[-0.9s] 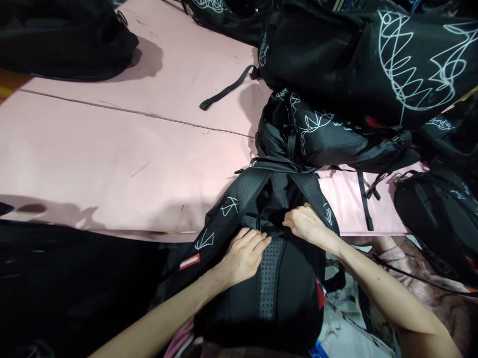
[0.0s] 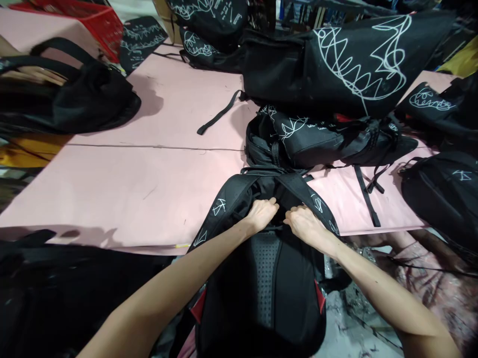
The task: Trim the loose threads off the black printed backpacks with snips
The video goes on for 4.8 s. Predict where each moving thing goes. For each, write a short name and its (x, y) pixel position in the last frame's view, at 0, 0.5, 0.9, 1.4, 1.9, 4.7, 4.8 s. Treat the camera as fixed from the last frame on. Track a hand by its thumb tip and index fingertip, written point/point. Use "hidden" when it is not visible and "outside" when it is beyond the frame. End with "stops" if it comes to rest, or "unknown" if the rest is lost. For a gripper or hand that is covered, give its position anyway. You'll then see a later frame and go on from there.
black printed backpack: (261, 268) (263, 269) (261, 269) (261, 273) (253, 282) (225, 305) (225, 312)
small black thread snips: hidden hidden hidden hidden hidden (258, 293) (252, 300)
left hand: (275, 211)/(274, 215) (268, 211)/(271, 208) (266, 214)/(266, 208) (265, 210)/(265, 207) (198, 269)/(203, 255) (178, 244)/(174, 235) (215, 235)/(214, 227)
right hand: (286, 221)/(289, 223) (288, 215)/(288, 216) (279, 212)/(280, 211) (280, 205)/(278, 204) (318, 266)/(325, 238) (263, 297)/(264, 261) (260, 303)/(258, 266)

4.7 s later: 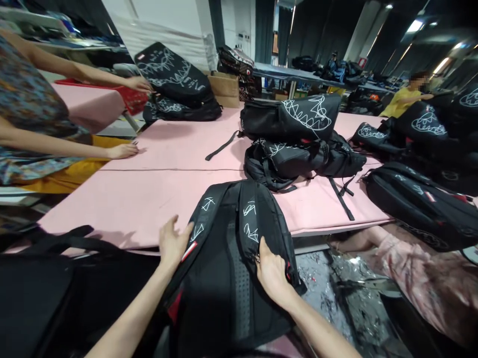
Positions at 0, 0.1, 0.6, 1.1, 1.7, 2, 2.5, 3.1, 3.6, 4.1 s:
black printed backpack: (232, 268) (233, 267) (242, 248) (250, 241) (253, 231) (254, 233) (245, 252) (266, 247) (256, 260) (268, 253)
small black thread snips: (257, 260) (252, 265) (259, 260) (288, 203) (279, 196) (281, 198) (322, 246) (311, 227) (289, 235) (308, 222)
left hand: (198, 221)/(193, 217) (226, 209)/(225, 206) (277, 209)/(275, 213) (285, 184)/(282, 186) (288, 183)/(284, 184) (290, 185)/(286, 186) (275, 200)/(270, 195) (268, 189)/(256, 194) (273, 196)/(271, 201) (256, 262)/(247, 238)
right hand: (261, 261)/(261, 237) (259, 266)/(256, 241) (264, 260)/(256, 246) (285, 206)/(287, 202) (284, 200)/(282, 200) (282, 199)/(280, 201) (319, 246)/(321, 248) (304, 227)/(298, 226) (288, 230)/(285, 215) (303, 223)/(305, 217)

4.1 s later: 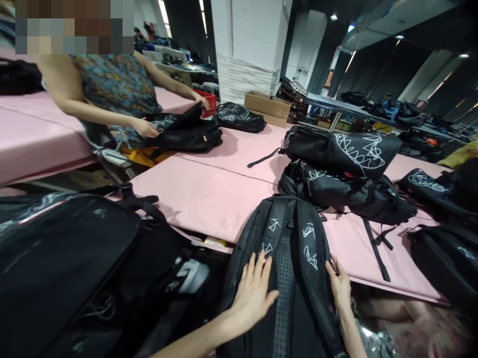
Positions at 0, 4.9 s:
black printed backpack: (284, 283) outside
left hand: (273, 289)/(268, 258) (22, 264)/(26, 241)

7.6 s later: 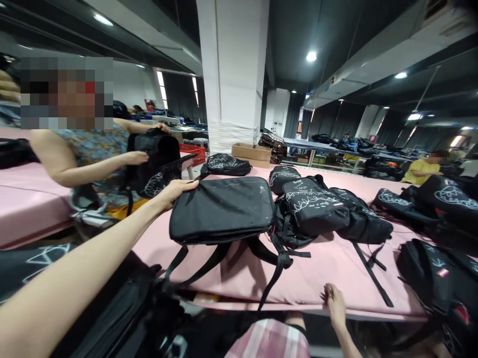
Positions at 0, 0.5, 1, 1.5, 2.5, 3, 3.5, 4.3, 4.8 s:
black printed backpack: (223, 214) (230, 217) (233, 206) (230, 214) (233, 213) (232, 216) (225, 216) (237, 296) (251, 294)
small black thread snips: (328, 292) (292, 251) (307, 229) (289, 210) (289, 202) (277, 195) (287, 205) (302, 247) (311, 350)
right hand: (330, 289)/(326, 286) (288, 243)/(283, 241) (293, 224)/(291, 213) (280, 207)/(277, 195) (285, 202)/(284, 196) (280, 195)/(275, 192) (278, 202)/(274, 199) (287, 247)/(286, 241) (301, 340)/(296, 329)

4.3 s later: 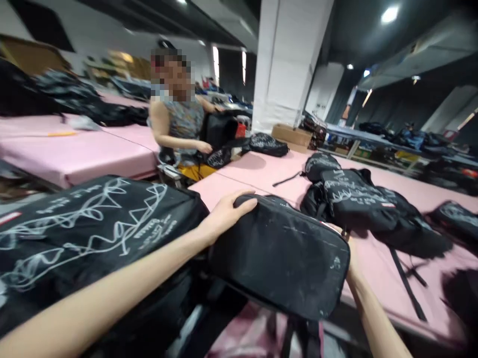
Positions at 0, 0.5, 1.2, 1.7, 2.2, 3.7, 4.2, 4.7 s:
black printed backpack: (278, 257) (284, 260) (283, 280) (286, 279) (286, 284) (285, 269) (289, 269) (291, 279)
small black thread snips: (347, 236) (334, 326) hidden hidden hidden (345, 268) stops
left hand: (258, 205)/(256, 198) (255, 271)/(245, 250) (247, 307)/(236, 279) (247, 299)/(240, 269) (323, 289)/(315, 261) (309, 313)/(327, 308) (315, 299)/(326, 304) unknown
right hand: (331, 231)/(327, 226) (326, 312)/(321, 302) (323, 268)/(315, 261) (332, 338)/(325, 347) (344, 295)/(340, 301) unknown

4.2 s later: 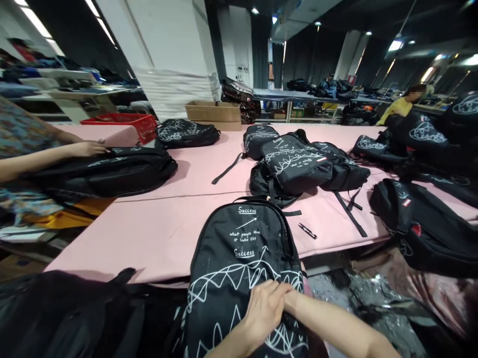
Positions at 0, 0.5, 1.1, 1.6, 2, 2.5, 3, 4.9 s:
black printed backpack: (245, 283) (251, 293) (229, 311) (234, 308) (236, 298) (246, 300) (248, 302) (307, 227)

